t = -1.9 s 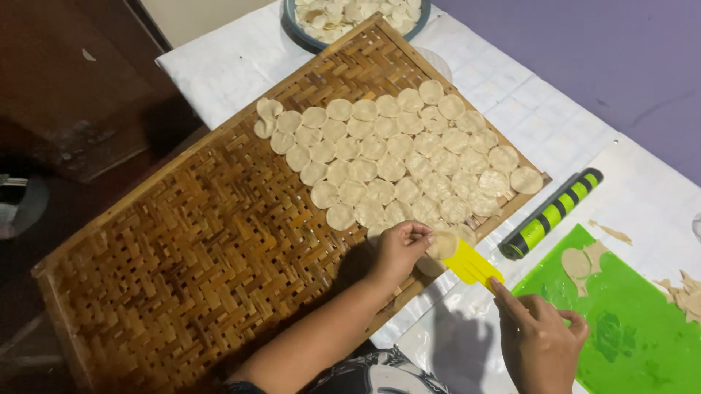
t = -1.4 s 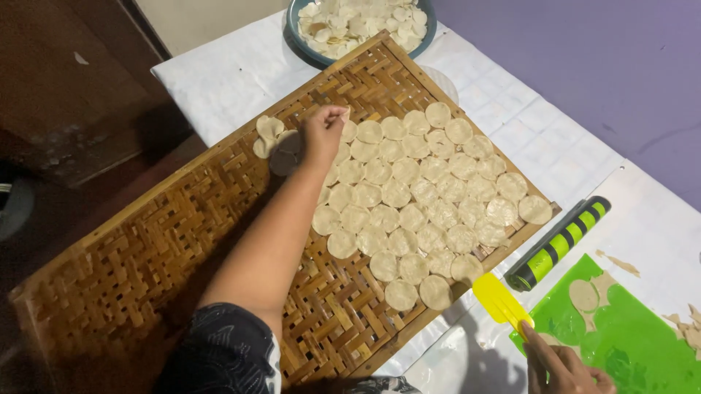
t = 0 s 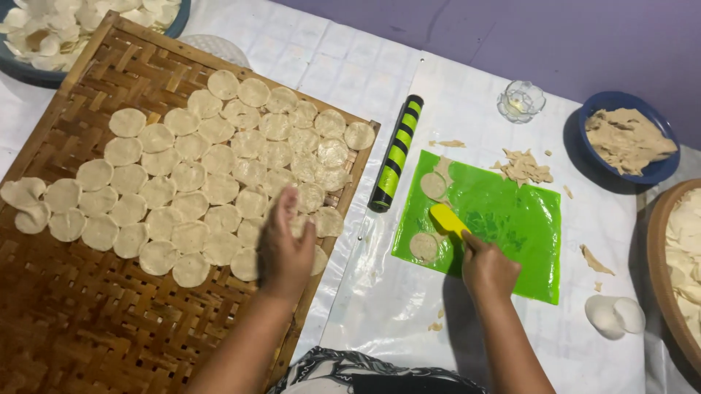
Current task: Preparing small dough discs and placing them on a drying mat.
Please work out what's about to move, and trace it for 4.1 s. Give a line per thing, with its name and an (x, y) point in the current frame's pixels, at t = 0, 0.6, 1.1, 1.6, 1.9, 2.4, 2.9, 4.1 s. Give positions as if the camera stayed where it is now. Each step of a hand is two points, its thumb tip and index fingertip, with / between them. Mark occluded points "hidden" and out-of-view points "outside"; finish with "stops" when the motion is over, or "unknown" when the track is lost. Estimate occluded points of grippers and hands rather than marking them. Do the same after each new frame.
yellow spatula: (450, 222) (447, 170) (524, 195) (474, 258) (447, 237) (465, 273) (445, 285) (460, 219)
left hand: (309, 218)/(289, 187) (363, 268)/(363, 244) (362, 272)/(364, 249) (363, 273)/(365, 253) (362, 275)/(366, 254) (406, 277)/(412, 260) (419, 273)/(426, 266) (394, 254)/(401, 236)
right hand: (470, 248)/(465, 237) (456, 188)/(458, 180) (537, 215)/(530, 217) (509, 279)/(501, 273) (475, 262)/(471, 255) (487, 302)/(492, 288) (466, 311)/(469, 298) (487, 244)/(483, 236)

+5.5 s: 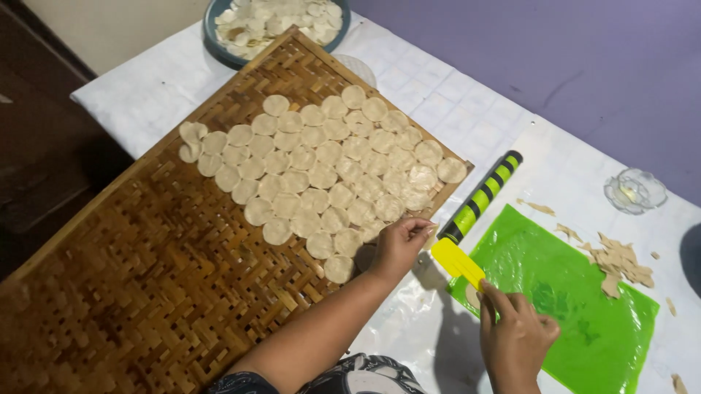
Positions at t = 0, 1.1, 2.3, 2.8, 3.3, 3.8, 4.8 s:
yellow spatula: (459, 263) (490, 294) (500, 333) (474, 316) (469, 301) (470, 305) (621, 326)
round dough disc: (432, 230) (298, 111) (293, 101) stops
round dough disc: (474, 297) (474, 297) (475, 309) (441, 292) (308, 176) (259, 126) (246, 99)
left hand: (427, 233)/(430, 226) (292, 103)/(294, 100) (427, 287)/(435, 271) (434, 283)/(436, 283) (306, 180)/(309, 172) (250, 121)/(251, 117) (459, 274)/(473, 250)
right hand: (481, 299)/(485, 288) (514, 332)/(518, 326) (519, 364)/(525, 359) (497, 355)/(503, 345) (493, 336)/(496, 330) (496, 332)/(499, 324) (602, 353)/(613, 344)

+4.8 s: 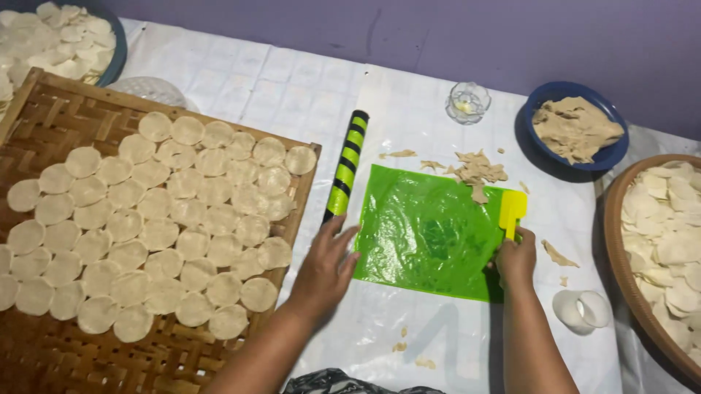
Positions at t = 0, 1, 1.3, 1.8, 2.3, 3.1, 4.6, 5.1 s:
yellow spatula: (512, 210) (457, 167) (428, 149) (437, 178) (555, 253) (523, 173) (471, 222) (531, 253)
long pointed dough scrap: (558, 255) (558, 255) (558, 255) (558, 255) (554, 238) hidden hidden hidden
thin dough strip: (400, 153) (400, 153) (400, 153) (418, 156) hidden hidden hidden hidden
left hand: (353, 255)/(354, 226) (391, 240)/(382, 217) (389, 242)/(378, 215) (385, 241)/(374, 211) (385, 242)/(376, 213) (385, 245)/(375, 215) (391, 176)/(397, 160) (438, 193)/(442, 191)
right hand: (508, 240)/(513, 228) (479, 193)/(471, 181) (454, 168)/(442, 160) (457, 221)/(453, 197) (525, 279)/(552, 265) (529, 205)/(530, 185) (495, 269)/(488, 240) (538, 308)/(542, 275)

